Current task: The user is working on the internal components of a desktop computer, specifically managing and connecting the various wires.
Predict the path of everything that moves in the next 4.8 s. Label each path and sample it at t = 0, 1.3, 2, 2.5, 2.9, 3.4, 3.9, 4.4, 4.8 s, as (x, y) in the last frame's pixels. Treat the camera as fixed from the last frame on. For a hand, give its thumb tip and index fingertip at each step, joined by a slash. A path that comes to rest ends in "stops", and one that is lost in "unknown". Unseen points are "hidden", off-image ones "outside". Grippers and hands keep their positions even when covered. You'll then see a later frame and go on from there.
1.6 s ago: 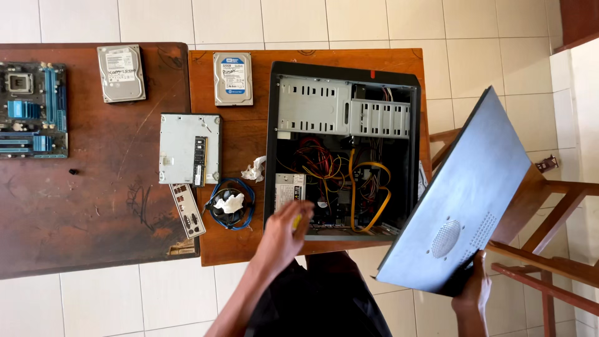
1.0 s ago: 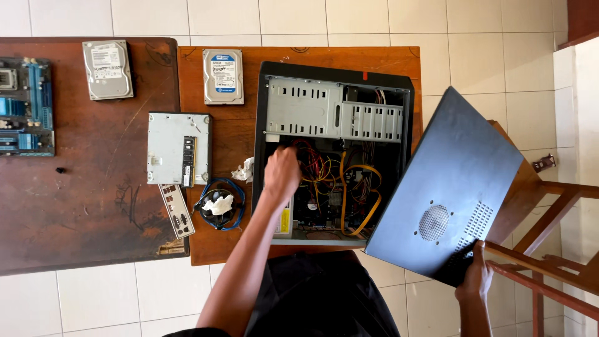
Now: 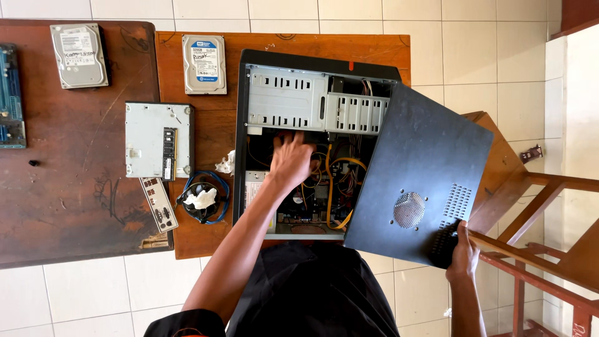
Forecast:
dark gray case side panel: (421, 176) (413, 176) (417, 179) (414, 173) (415, 173) (415, 173) (416, 177) (450, 214) (421, 186)
bundle of red, yellow and black power wires: (311, 165) (309, 163) (304, 163) (299, 161) (303, 160) (304, 160) (299, 160) stops
left hand: (316, 164)/(312, 155) (319, 154)/(321, 148) (297, 148)/(305, 151) (284, 159)/(292, 151) (288, 161)/(292, 161) (285, 158)/(292, 156) (279, 165)/(296, 154) (325, 219)/(338, 214) (313, 220)/(313, 212)
right hand: (463, 221)/(450, 233) (461, 215)/(449, 228) (470, 214)/(471, 242) (460, 210)/(455, 220) (463, 210)/(459, 218) (464, 207)/(473, 236) (464, 216)/(468, 244) (484, 264)/(469, 275) (474, 247)/(460, 273)

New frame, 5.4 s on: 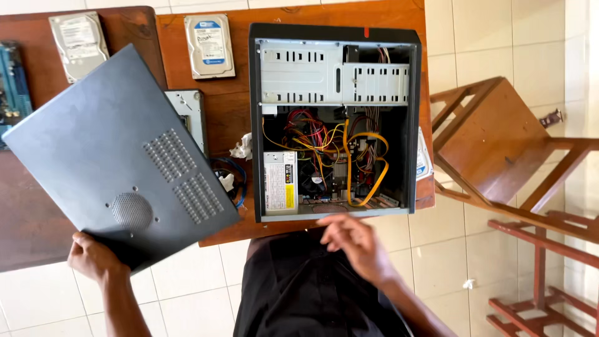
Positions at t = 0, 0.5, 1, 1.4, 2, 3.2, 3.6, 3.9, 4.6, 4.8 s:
dark gray case side panel: (122, 161) (149, 156) (144, 145) stops
bundle of red, yellow and black power wires: (309, 133) (309, 133) (309, 133) (309, 133) (314, 133) (315, 137) (315, 137) stops
left hand: (76, 235)/(95, 236) (103, 214)/(121, 211) (110, 206)/(110, 206) (141, 195)/(132, 180) (302, 134)/(300, 130) (305, 126)/(316, 125) (304, 129)/(311, 121) (314, 153)/(323, 128) (307, 133)/(327, 116) (305, 132)/(327, 117)
right hand: (332, 229)/(319, 224) (421, 200)/(410, 196) (412, 185)/(404, 178) (344, 156)/(340, 152) (340, 129)/(338, 127) (328, 135)/(323, 127) (345, 136)/(339, 123) (358, 146)/(350, 137) (322, 162)/(322, 158) (323, 159)/(324, 156)

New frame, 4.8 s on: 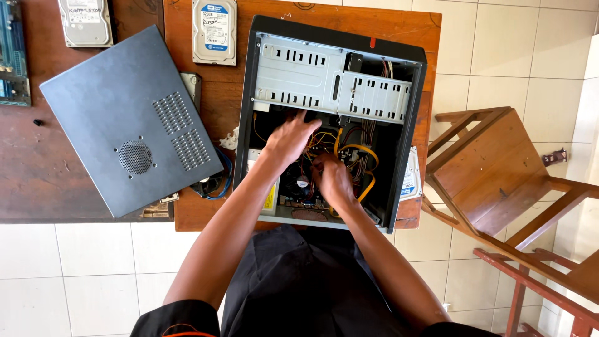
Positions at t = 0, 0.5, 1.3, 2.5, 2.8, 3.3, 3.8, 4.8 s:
bundle of red, yellow and black power wires: (314, 143) (317, 144) (299, 135) stops
left hand: (298, 136)/(323, 124) (305, 138)/(322, 126) (196, 177)/(200, 177) (318, 216)/(313, 202) (328, 207)/(303, 194) (322, 205)/(304, 206) (323, 204)/(307, 194) (319, 207)/(307, 196)
right hand: (313, 166)/(314, 162) (322, 166)/(322, 162) (376, 225)/(394, 199) (319, 185)/(320, 178) (315, 174)/(311, 174) stops

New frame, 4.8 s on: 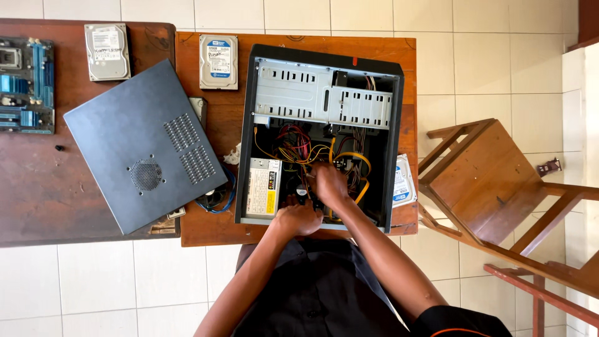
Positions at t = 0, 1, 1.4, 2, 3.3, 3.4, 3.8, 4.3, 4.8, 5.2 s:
small white tissue wad: hidden hidden (318, 180) hidden (312, 179) (310, 180) (311, 183) (346, 187) (387, 192) (426, 196)
left hand: (320, 210)/(309, 203) (168, 211)/(178, 213) (165, 196)/(174, 198) (157, 198)/(161, 198) (159, 197)/(165, 198) (159, 197)/(164, 196) (163, 199)/(163, 193) (161, 200)/(165, 196) (162, 203)/(177, 201) (205, 213)/(218, 220)
right hand: (311, 182)/(312, 181) (334, 167)/(332, 159) (315, 181)/(315, 179) (311, 178)/(309, 177) (312, 173)/(308, 173) (311, 175)/(307, 174) (310, 180)/(305, 178) (309, 181)/(317, 188) (326, 182)/(324, 186) (431, 197)/(431, 192)

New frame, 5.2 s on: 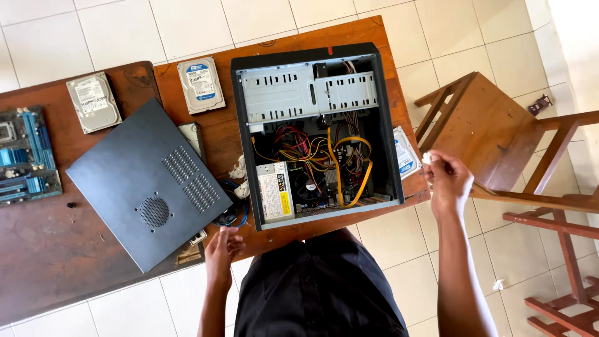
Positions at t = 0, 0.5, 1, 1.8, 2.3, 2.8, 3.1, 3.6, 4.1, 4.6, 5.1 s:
left hand: (224, 228)/(238, 232) (284, 158)/(291, 153) (276, 159)/(280, 155) (278, 161)/(278, 160) (299, 159)/(287, 149) (285, 142)/(282, 148) (285, 138)/(283, 147) (283, 137)/(284, 148) (271, 174)/(275, 158) (153, 255)/(158, 254) (130, 260)/(135, 252)
right hand: (432, 158)/(431, 153) (397, 159)/(398, 160) (423, 155)/(422, 145) (316, 145)/(310, 140) (292, 138)/(291, 133) (282, 130)/(289, 134) (280, 129)/(292, 137) (284, 134)/(299, 133) (303, 157)/(304, 137) (383, 178)/(377, 170) (410, 210)/(406, 199)

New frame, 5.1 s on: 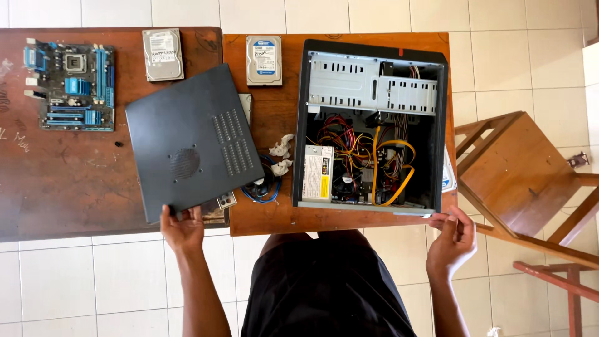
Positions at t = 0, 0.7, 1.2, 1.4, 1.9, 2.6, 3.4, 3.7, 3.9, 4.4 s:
dark gray case side panel: (195, 145) (170, 122) (187, 111) (182, 119) (190, 133) (203, 134) stops
left hand: (166, 206)/(171, 201) (150, 202)/(153, 197) (164, 196)/(161, 208) (164, 196)/(164, 189) (181, 198)/(181, 195) (149, 212)/(178, 182) (182, 200)/(190, 192) (194, 197)/(201, 194) stops
right hand: (452, 219)/(451, 207) (459, 257)/(462, 244) (459, 231)/(465, 218) (461, 220)/(462, 214) (393, 167)/(390, 160) (342, 148)/(352, 140) (350, 143)/(350, 141) (367, 146)/(366, 141) (373, 142)/(375, 136) (361, 150)/(359, 144)

